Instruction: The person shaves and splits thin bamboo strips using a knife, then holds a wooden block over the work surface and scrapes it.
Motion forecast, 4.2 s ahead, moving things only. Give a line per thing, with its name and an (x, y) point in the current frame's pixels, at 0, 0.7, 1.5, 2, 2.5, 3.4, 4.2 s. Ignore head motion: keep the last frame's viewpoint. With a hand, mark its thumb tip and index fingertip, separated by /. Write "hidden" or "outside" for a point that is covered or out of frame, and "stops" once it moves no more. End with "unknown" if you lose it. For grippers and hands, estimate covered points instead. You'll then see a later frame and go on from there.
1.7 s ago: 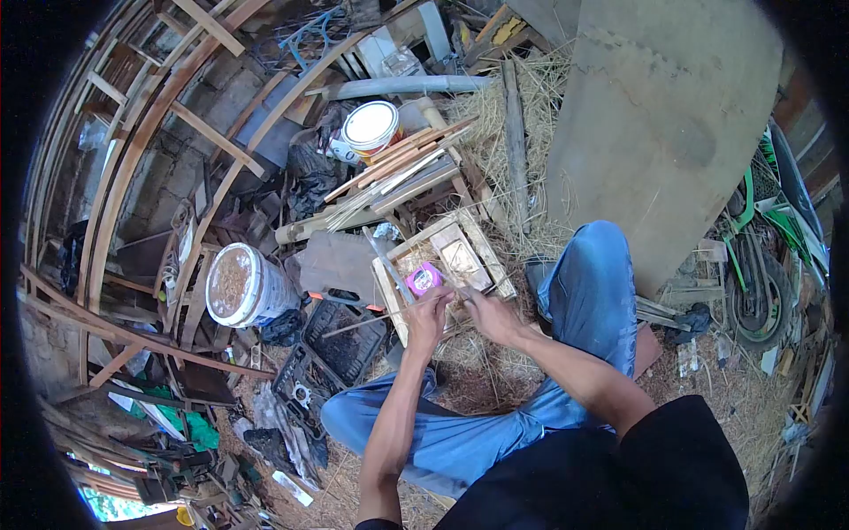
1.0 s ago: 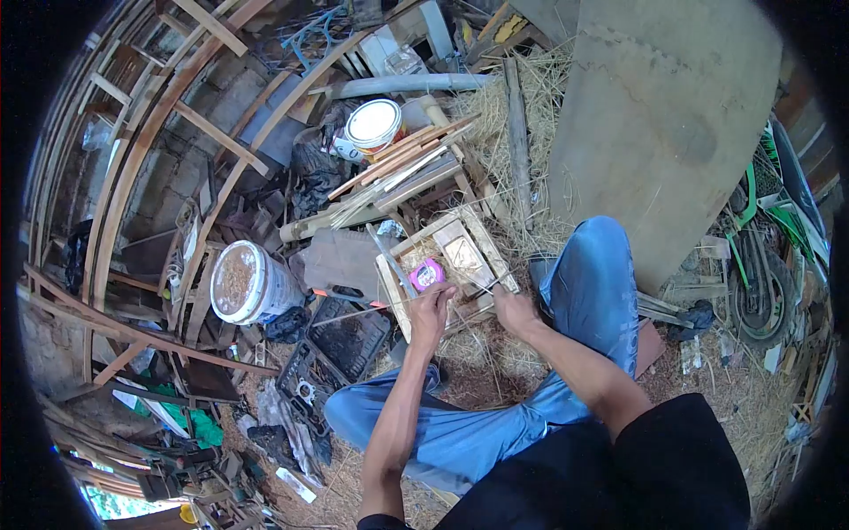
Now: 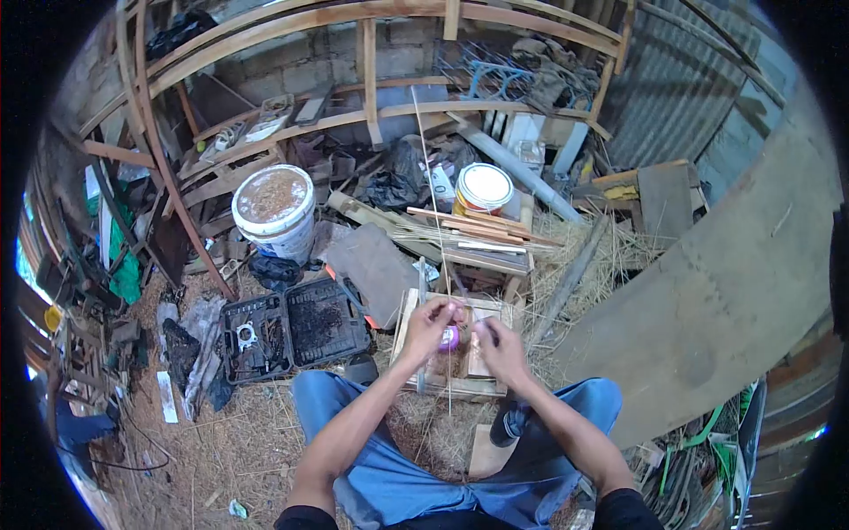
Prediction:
knife with dark handle: (480, 318) (482, 329) (480, 333) (505, 316) (511, 314) (551, 304) (483, 332)
thin bamboo strip: (435, 219) (537, 272) (548, 292) (534, 308) (537, 301) (537, 312) (502, 324)
left hand: (454, 303)/(460, 301) (476, 340)/(479, 343) (472, 345)/(475, 346) (465, 347)/(464, 346) (466, 343)/(469, 339) (444, 335)/(443, 338) (462, 334)/(467, 334)
right hand: (479, 322)/(478, 327) (489, 334)/(478, 332) (486, 336)/(475, 333) (510, 324)/(498, 325) (513, 316)/(503, 323) (550, 301)/(539, 307) (490, 329)/(476, 326)

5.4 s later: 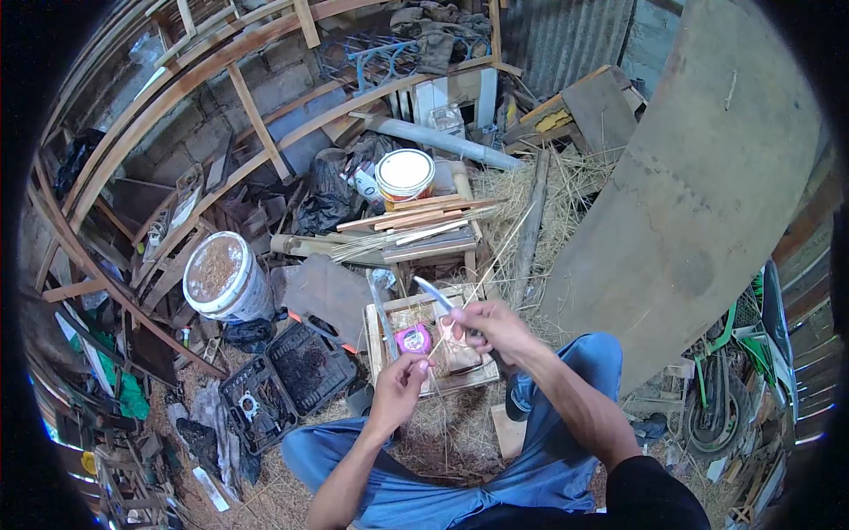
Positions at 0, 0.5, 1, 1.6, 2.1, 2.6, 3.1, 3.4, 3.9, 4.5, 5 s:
knife with dark handle: (454, 310) (457, 304) (529, 254) (459, 306) (494, 273) (452, 305) (452, 299) (471, 284) (540, 245) (444, 321) (417, 340)
thin bamboo strip: (482, 282) (479, 286) (477, 299) (478, 300) (458, 290) (403, 273) (469, 287) (470, 297) (457, 309) (438, 262) (471, 282)
left hand: (425, 361)/(430, 359) (419, 361)/(422, 356) (407, 365)/(409, 363) (416, 366)/(420, 363) (402, 360)/(406, 360) (389, 343)/(395, 343) (416, 357)/(422, 361) (412, 361)/(417, 362) (388, 366)/(391, 371) (394, 348)/(397, 343) (414, 358)/(417, 356)
right hand: (452, 310)/(445, 324) (462, 304)/(460, 316) (523, 252)/(516, 258) (464, 303)/(466, 319) (491, 272)/(484, 278) (451, 307)/(442, 297) (451, 298)/(443, 310) (470, 282)/(462, 294) (540, 237)/(526, 248) (433, 322)/(445, 312) (422, 338)/(411, 335)

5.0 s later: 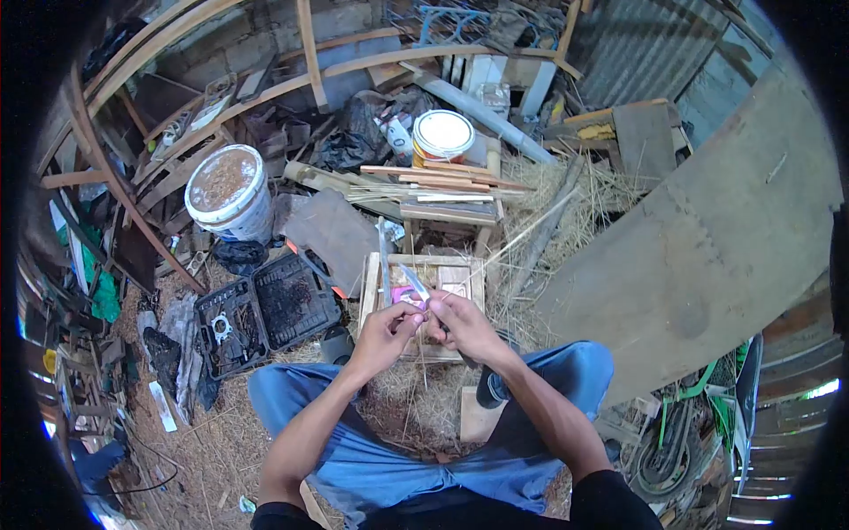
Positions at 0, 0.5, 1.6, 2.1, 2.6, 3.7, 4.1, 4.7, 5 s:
knife with dark handle: (428, 298) (496, 257) (465, 281) (533, 256) (539, 251) (477, 269) (541, 244) (451, 310) (467, 278)
thin bamboo strip: (497, 256) (487, 273) (492, 271) (477, 278) (476, 278) (496, 265) (463, 277) (454, 227) (437, 217)
left hand: (419, 316)/(421, 315) (408, 317)/(409, 313) (408, 310)/(407, 305) (376, 308)/(376, 306) (374, 306)/(374, 304) (416, 316)/(416, 318) (379, 309)/(379, 313) (394, 293)/(396, 293) (394, 289)/(396, 290)
right hand: (435, 297)/(421, 292) (500, 253)/(481, 265) (466, 274)/(450, 280) (537, 247)/(519, 257) (540, 243)/(529, 255) (478, 265)/(465, 279) (540, 234)/(524, 243) (448, 297)/(446, 307) (470, 271)/(459, 261)

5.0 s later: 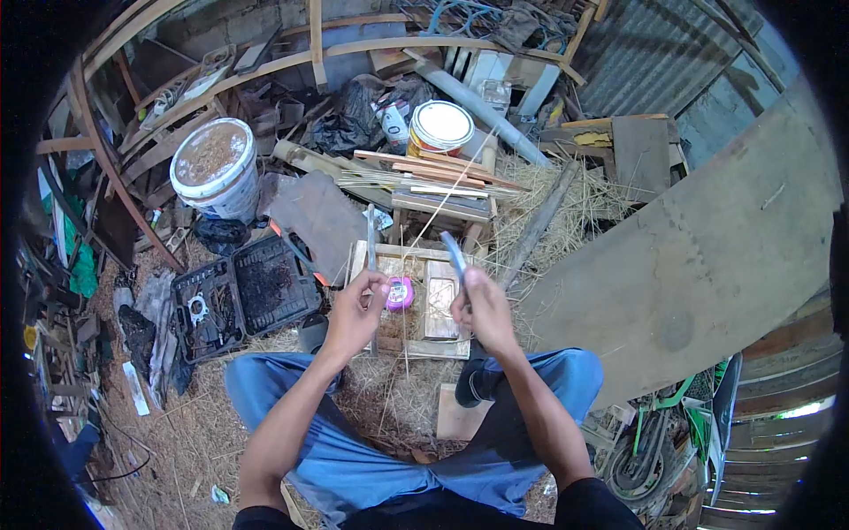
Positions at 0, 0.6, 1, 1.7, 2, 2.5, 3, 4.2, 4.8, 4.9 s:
knife with dark handle: (464, 276) (471, 269) (519, 258) (554, 253) (437, 287) (486, 265) (546, 252) (497, 263) (583, 252) (617, 256)
thin bamboo strip: (438, 209) (496, 265) (493, 275) (451, 234) (497, 263) (494, 271) (482, 279) (491, 277) (474, 284) (440, 248)
left hand: (387, 282)/(388, 283) (414, 318)/(414, 315) (395, 312)/(393, 312) (360, 288)/(359, 291) (412, 309)/(414, 308) (398, 310)/(398, 313) (380, 313)/(379, 317) (396, 310)/(398, 313) (370, 312)/(368, 314) (350, 299)/(350, 306)
right hand: (469, 269)/(456, 258) (473, 270)/(457, 282) (525, 250)/(506, 262) (556, 246)/(541, 250) (441, 283)/(422, 288) (490, 261)/(471, 275) (551, 242)/(530, 253) (501, 260)/(480, 271) (584, 239)/(568, 243) (619, 245)/(604, 246)

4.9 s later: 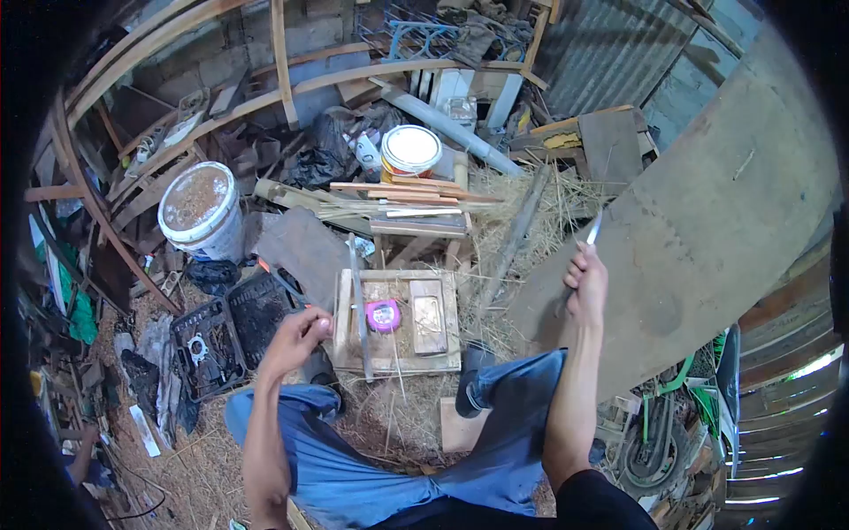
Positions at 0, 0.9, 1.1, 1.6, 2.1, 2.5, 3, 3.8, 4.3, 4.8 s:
knife with dark handle: (585, 252) (441, 289) (474, 271) (417, 299) (449, 282) (419, 304) (435, 292) (508, 257) (426, 297) (512, 252)
thin bamboo strip: (414, 268) (343, 288) (372, 286) (461, 269) (459, 270) (458, 283) (456, 286) (418, 266) (461, 280) (448, 296)
left hand: (336, 323)/(337, 330) (339, 281)/(341, 265) (335, 301)/(335, 295) (396, 323)/(396, 315) (392, 333)/(397, 328) (397, 335)/(401, 334) (394, 338)/(397, 344) (354, 325)/(360, 333) (400, 337)/(404, 351) (377, 342)/(383, 353)
right hand: (586, 241)/(572, 244) (444, 299)/(440, 296) (472, 279)/(468, 275) (425, 296)/(404, 309) (454, 276)/(433, 280) (424, 300)/(417, 318) (435, 295)/(424, 309) (512, 255)/(493, 252) (430, 295)/(421, 310) (511, 246)/(494, 257)

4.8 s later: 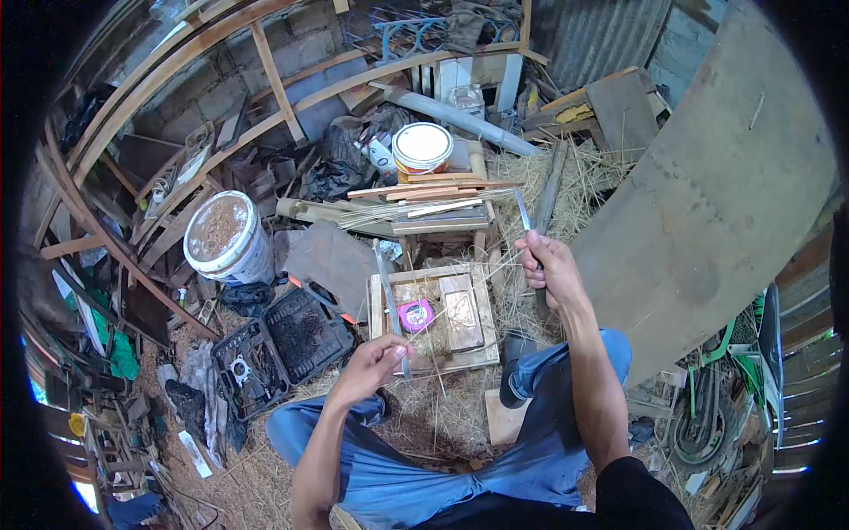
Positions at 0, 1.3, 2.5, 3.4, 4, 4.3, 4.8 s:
knife with dark handle: (531, 237) (497, 255) (488, 265) (447, 304) (494, 266) (442, 301) (474, 283)
thin bamboo strip: (471, 291) (474, 284) (463, 290) (448, 323) (436, 283) (440, 323) (465, 314)
left hand: (404, 346)/(412, 356) (414, 345)/(421, 353) (441, 308)/(442, 303) (433, 330)/(439, 325) (404, 308)/(411, 312) (427, 326)/(431, 324) (439, 332)/(443, 332)
right hand: (529, 231)/(514, 245) (494, 257)/(483, 267) (483, 265)/(479, 278) (448, 297)/(436, 304) (496, 251)/(477, 260) (442, 297)/(428, 291) (472, 271)/(458, 281)

